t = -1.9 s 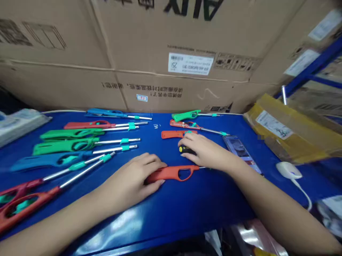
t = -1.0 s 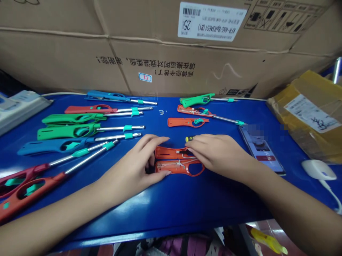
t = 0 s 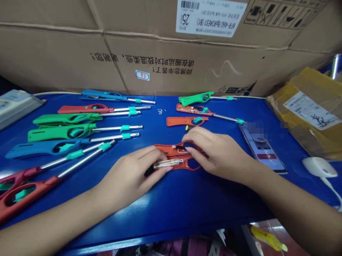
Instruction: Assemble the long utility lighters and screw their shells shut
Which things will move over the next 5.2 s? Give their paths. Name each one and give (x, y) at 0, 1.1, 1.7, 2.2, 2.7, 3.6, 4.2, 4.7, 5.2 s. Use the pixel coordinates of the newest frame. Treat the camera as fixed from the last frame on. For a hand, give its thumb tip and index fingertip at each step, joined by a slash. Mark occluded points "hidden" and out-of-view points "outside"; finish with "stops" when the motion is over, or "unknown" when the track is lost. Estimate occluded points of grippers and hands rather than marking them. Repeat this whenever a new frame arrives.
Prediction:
orange lighter shell half: (172, 149) (173, 149) (175, 146) (173, 148) (172, 191) (177, 179) (173, 184) stops
orange lighter shell half: (177, 164) (179, 165) (180, 163) (171, 153) (176, 148) (173, 149) stops
metal nozzle tube with teal collar and wires: hidden hidden hidden (192, 141) (192, 141) (192, 141) (192, 141) (214, 156) (206, 149)
clear gas cartridge: (168, 164) (169, 168) (169, 161) (158, 151) (161, 147) (161, 149) (163, 149) (160, 147) (159, 148)
left hand: (168, 167)/(165, 168) (166, 172)/(168, 164) (164, 167)/(173, 163) (161, 155)/(164, 152) (162, 150)/(166, 147) (169, 180)/(179, 169) (160, 158)/(165, 155) (161, 154)/(165, 139) (160, 151)/(163, 144)
right hand: (191, 149)/(185, 147) (191, 159)/(188, 157) (194, 149)/(197, 147) (187, 156)/(191, 162) (189, 185)/(190, 186) (207, 118)/(199, 113) (193, 166)/(195, 165) (223, 159)/(218, 158) (216, 148)/(209, 149)

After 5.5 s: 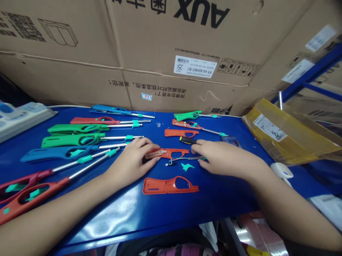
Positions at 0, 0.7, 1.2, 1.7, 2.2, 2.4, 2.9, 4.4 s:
orange lighter shell half: (169, 186) (171, 180) (165, 173) (165, 173) (164, 170) stops
metal nozzle tube with teal collar and wires: (197, 158) (189, 155) (187, 165) (195, 164) (195, 166) (192, 164) (192, 164) (189, 170)
left hand: (159, 156)/(161, 150) (165, 184)/(167, 177) (162, 174)/(163, 170) (160, 173)/(162, 168) (160, 173)/(162, 167) (158, 172)/(163, 164) (157, 169)/(165, 161) (160, 167)/(167, 162)
right hand: (200, 158)/(195, 157) (187, 156)/(189, 158) (190, 168)/(193, 170) (199, 167)/(200, 166) (195, 170)/(197, 168) (193, 168)/(196, 165) (193, 165)/(198, 166) (190, 175)/(195, 174)

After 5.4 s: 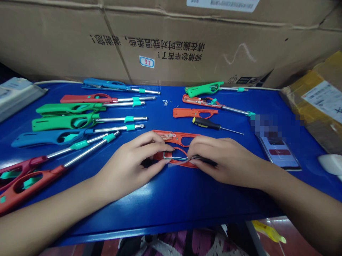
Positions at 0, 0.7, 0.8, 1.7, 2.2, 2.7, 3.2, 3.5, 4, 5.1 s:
orange lighter shell half: (171, 158) (170, 158) (170, 159) (171, 156) (172, 157) (174, 163) (174, 162) (173, 162) (174, 164) (174, 165)
metal nozzle tube with teal collar and wires: (200, 161) (204, 163) (204, 164) (202, 161) (211, 164) (211, 164) (211, 164) (211, 164) hidden hidden
teal plastic trigger: (198, 149) (198, 149) (198, 149) (198, 149) (196, 149) (199, 146) (202, 145) (195, 147) (185, 160) (184, 163)
left hand: (166, 159)/(176, 151) (166, 159)/(174, 152) (166, 159)/(174, 151) (166, 159)/(172, 150) (166, 160)/(174, 155) (168, 166)/(178, 159) (168, 163)/(177, 161) (166, 162)/(175, 162) (165, 163)/(177, 158) (165, 167)/(175, 165)
right hand: (194, 160)/(192, 163) (202, 165)/(199, 168) (202, 166)/(198, 167) (200, 161)/(199, 160) (200, 150)/(197, 145) (199, 143)/(199, 148) (201, 148)/(200, 146) (196, 146)/(193, 147) (186, 160)/(180, 161) (183, 162)/(175, 156)

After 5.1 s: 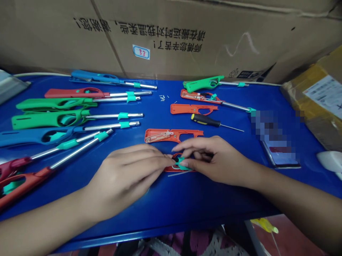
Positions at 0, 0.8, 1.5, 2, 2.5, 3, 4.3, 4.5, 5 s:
left hand: (162, 167)/(173, 166) (164, 175)/(177, 163) (164, 172)/(175, 164) (164, 172)/(175, 172) (165, 171)/(176, 169) (166, 172)/(177, 170) (165, 173)/(174, 169) (165, 170)/(172, 167) (158, 182)/(175, 165)
right hand: (181, 162)/(172, 156) (180, 161)/(185, 160) (181, 160)/(184, 160) (181, 160)/(185, 159) (181, 160)/(185, 160) (181, 159)/(184, 160) (190, 169)/(189, 168) (188, 167)/(190, 170) (187, 163)/(190, 168)

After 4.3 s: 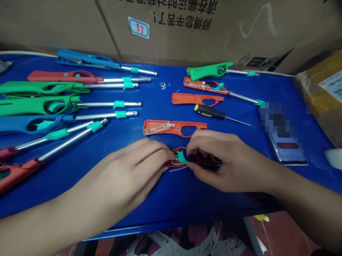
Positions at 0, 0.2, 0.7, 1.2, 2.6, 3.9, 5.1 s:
orange lighter shell half: (172, 161) (169, 159) (174, 160) (173, 159) (170, 151) (172, 148) (166, 149)
metal nozzle tube with teal collar and wires: (208, 163) (208, 162) (209, 160) (209, 158) (209, 153) (205, 150) (203, 156)
teal plastic trigger: (181, 157) (180, 156) (181, 155) (181, 155) (182, 155) (177, 147) (175, 147)
left hand: (164, 168)/(175, 164) (165, 165)/(172, 162) (157, 178)/(176, 160) (154, 178)/(174, 159) (154, 166)/(186, 150) (156, 160)/(176, 147) (158, 166)/(174, 156)
right hand: (192, 164)/(191, 163) (190, 162)/(192, 165) (188, 158)/(192, 163) (188, 160)/(189, 163) (190, 154)/(184, 147) (209, 152)/(202, 153) (196, 154)/(192, 159)

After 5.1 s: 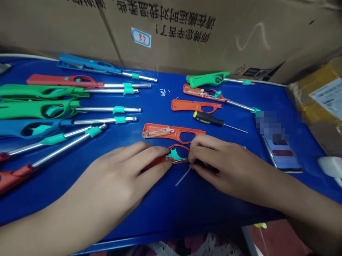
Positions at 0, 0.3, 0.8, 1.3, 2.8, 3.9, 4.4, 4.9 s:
orange lighter shell half: (166, 156) (165, 157) (164, 156) (166, 156) (175, 153) (171, 153) (163, 155) (163, 154)
metal nozzle tube with teal collar and wires: (202, 163) (200, 163) (185, 160) (189, 159) (200, 155) (248, 150) stops
teal plastic trigger: (174, 154) (175, 155) (174, 154) (175, 154) (181, 153) (176, 149) stops
left hand: (157, 174)/(174, 163) (156, 174)/(173, 164) (157, 174)/(174, 165) (153, 174)/(171, 164) (157, 175)/(173, 155) (145, 168)/(169, 155) (151, 141)/(153, 136) (152, 132)/(154, 129)
right hand: (195, 161)/(191, 166) (194, 164)/(190, 164) (198, 165)/(190, 167) (198, 161)/(190, 161) (204, 151)/(207, 158) (188, 174)/(174, 152) (190, 161)/(184, 156) (192, 159)/(190, 162)

